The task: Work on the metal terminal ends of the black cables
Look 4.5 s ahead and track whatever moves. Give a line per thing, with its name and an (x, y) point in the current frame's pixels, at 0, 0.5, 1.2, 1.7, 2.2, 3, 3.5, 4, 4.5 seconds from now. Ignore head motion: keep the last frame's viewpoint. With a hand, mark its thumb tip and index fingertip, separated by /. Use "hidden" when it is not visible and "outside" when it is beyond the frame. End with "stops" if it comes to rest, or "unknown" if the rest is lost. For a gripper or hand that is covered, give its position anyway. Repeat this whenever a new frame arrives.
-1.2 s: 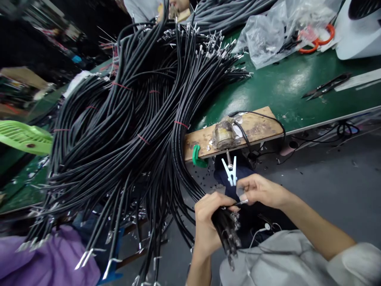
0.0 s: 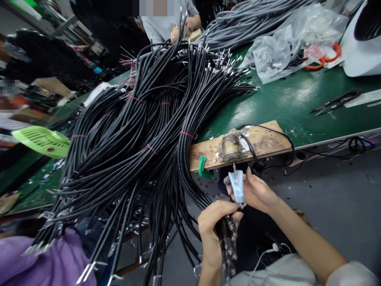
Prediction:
left hand: (242, 211)/(242, 211) (248, 236)/(244, 229) (243, 221)/(247, 222) (240, 223)/(241, 225) (237, 220)/(237, 231) (238, 216)/(241, 221) (244, 220)/(244, 224) (240, 209)/(240, 212) (240, 219)/(242, 221)
right hand: (245, 168)/(230, 185) (247, 231)/(243, 228) (247, 196)/(253, 212) (245, 211)/(241, 216) (243, 217)/(242, 219) (247, 208)/(242, 213) (242, 201)/(251, 212) (238, 172)/(229, 185) (254, 182)/(248, 190)

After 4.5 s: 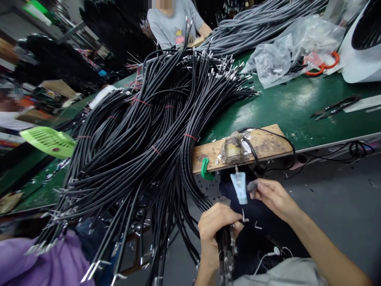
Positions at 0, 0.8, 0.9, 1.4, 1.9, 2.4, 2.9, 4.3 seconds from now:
left hand: (242, 220)/(244, 223) (240, 226)/(245, 220) (242, 228)/(246, 222) (239, 219)/(242, 218) (239, 219)/(242, 218) (237, 222)/(239, 226) (242, 218)/(244, 220) (240, 216)/(243, 215)
right hand: (256, 185)/(249, 192) (247, 208)/(249, 220) (243, 205)/(253, 222) (242, 209)/(247, 217) (244, 207)/(241, 213) (251, 216)/(255, 217) (252, 215)/(248, 212) (248, 213)/(252, 208)

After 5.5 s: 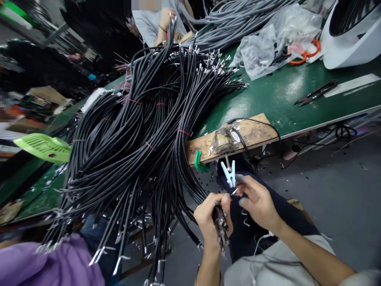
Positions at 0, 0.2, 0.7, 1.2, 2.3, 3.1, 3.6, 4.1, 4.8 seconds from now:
left hand: (226, 196)/(229, 204) (232, 202)/(232, 213) (232, 203)/(233, 207) (232, 193)/(233, 196) (232, 205)/(231, 208) (237, 209)/(238, 210) (229, 202)/(233, 204) (231, 203)/(235, 208) (234, 201)/(230, 206)
right hand: (238, 196)/(234, 194) (235, 204)/(235, 212) (235, 169)/(237, 184) (234, 160)/(223, 178) (234, 195)/(233, 202) (238, 200)/(235, 193) (233, 194)/(237, 197) (237, 198)/(237, 201) (233, 164)/(224, 178)

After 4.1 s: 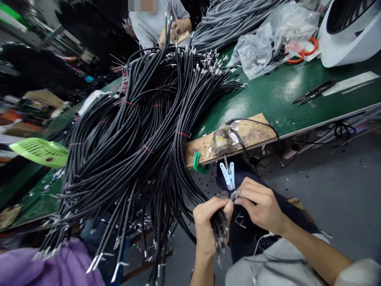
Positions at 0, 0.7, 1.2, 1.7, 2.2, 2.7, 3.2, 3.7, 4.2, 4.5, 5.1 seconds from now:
left hand: (231, 204)/(234, 209) (234, 203)/(230, 208) (233, 196)/(233, 198) (236, 209)/(238, 210) (234, 220)/(235, 208) (234, 206)/(238, 209) (236, 202)/(241, 202) (240, 212)/(240, 205) (232, 209)/(232, 207) (230, 208)/(233, 212) (235, 220)/(235, 221)
right hand: (237, 199)/(237, 202) (232, 165)/(223, 179) (238, 159)/(228, 179) (244, 212)/(246, 202) (240, 217)/(239, 222) (232, 163)/(223, 177) (244, 160)/(234, 173) (243, 206)/(243, 210) (240, 197)/(236, 207) (237, 194)/(236, 205) (237, 204)/(235, 211)

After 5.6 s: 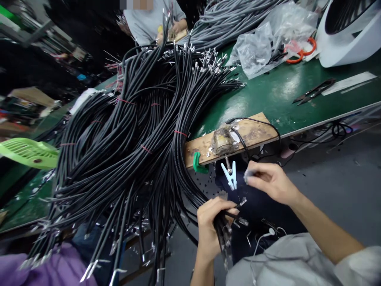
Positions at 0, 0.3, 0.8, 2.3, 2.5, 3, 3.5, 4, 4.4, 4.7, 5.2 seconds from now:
left hand: (236, 208)/(238, 211) (235, 207)/(237, 212) (232, 199)/(230, 202) (231, 204)/(234, 206) (231, 203)/(235, 214) (238, 208)/(237, 213) (233, 204)/(229, 207) (233, 198)/(233, 200) (234, 207)/(235, 214) (237, 215)/(238, 219) (238, 220)/(237, 211)
right hand: (244, 184)/(245, 185) (241, 207)/(246, 202) (230, 160)/(220, 171) (238, 193)/(235, 199) (243, 192)/(237, 191) (239, 192)/(238, 200) (229, 164)/(229, 179) (239, 160)/(229, 174) (247, 203)/(247, 195) (252, 203)/(254, 203) (239, 214)/(238, 204)

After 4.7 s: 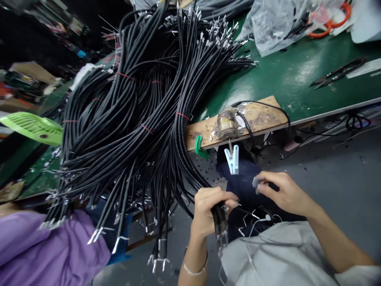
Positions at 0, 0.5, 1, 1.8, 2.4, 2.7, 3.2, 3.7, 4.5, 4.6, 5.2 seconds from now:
left hand: (237, 199)/(237, 203) (237, 204)/(237, 195) (239, 202)/(249, 188) (233, 187)/(238, 186) (237, 197)/(236, 196) (234, 196)/(239, 191) (234, 191)/(238, 188) (235, 193)/(237, 197) (234, 191)/(235, 197) (235, 191)/(237, 195) (234, 190)/(233, 204)
right hand: (253, 189)/(254, 190) (239, 198)/(238, 189) (241, 166)/(239, 169) (244, 145)/(234, 160) (238, 193)/(239, 197) (241, 178)/(245, 186) (241, 177)/(242, 181) (241, 183)/(238, 184) (246, 183)/(245, 182) (245, 183)/(244, 182) (237, 196)/(238, 203)

